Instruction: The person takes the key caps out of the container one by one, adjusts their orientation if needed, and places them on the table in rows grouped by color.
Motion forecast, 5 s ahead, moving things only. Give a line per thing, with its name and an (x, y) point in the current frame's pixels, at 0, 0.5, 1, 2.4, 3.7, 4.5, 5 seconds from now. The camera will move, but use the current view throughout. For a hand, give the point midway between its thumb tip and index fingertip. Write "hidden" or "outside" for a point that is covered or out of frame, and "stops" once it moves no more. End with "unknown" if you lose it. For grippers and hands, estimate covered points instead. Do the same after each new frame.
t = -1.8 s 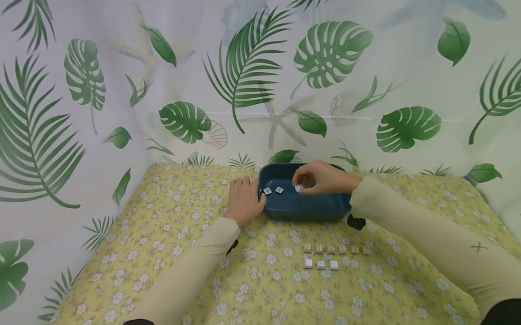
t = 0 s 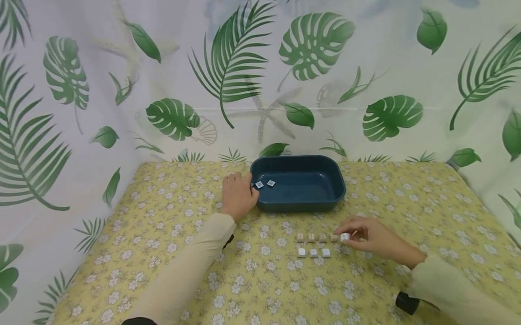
white key cap: (344, 237) (342, 247) (339, 251) stops
white key cap: (271, 183) (271, 183) (271, 183) (271, 183) (272, 184) (281, 173) (293, 194)
right hand: (340, 231) (341, 241) (337, 246) (329, 180) (276, 183) (285, 176) (295, 193)

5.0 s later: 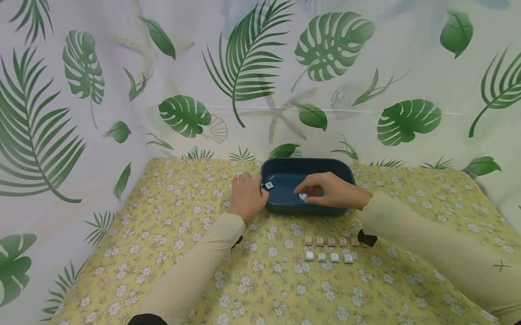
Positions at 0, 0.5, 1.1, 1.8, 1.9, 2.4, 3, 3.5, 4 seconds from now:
white key cap: (304, 196) (313, 209) (331, 222) (361, 239) (364, 243) (362, 255) stops
right hand: (305, 196) (315, 206) (333, 219) (357, 236) (359, 239) (358, 249) (357, 252) (366, 231) (318, 176)

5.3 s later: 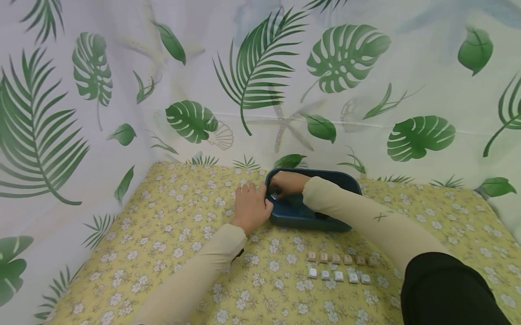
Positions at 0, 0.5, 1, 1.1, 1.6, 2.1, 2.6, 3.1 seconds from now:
white key cap: (274, 195) (287, 184) (314, 198) (320, 201) (342, 227) (375, 258) (379, 275) (379, 276)
right hand: (280, 194) (290, 185) (315, 199) (320, 202) (341, 227) (372, 252) (376, 268) (375, 270)

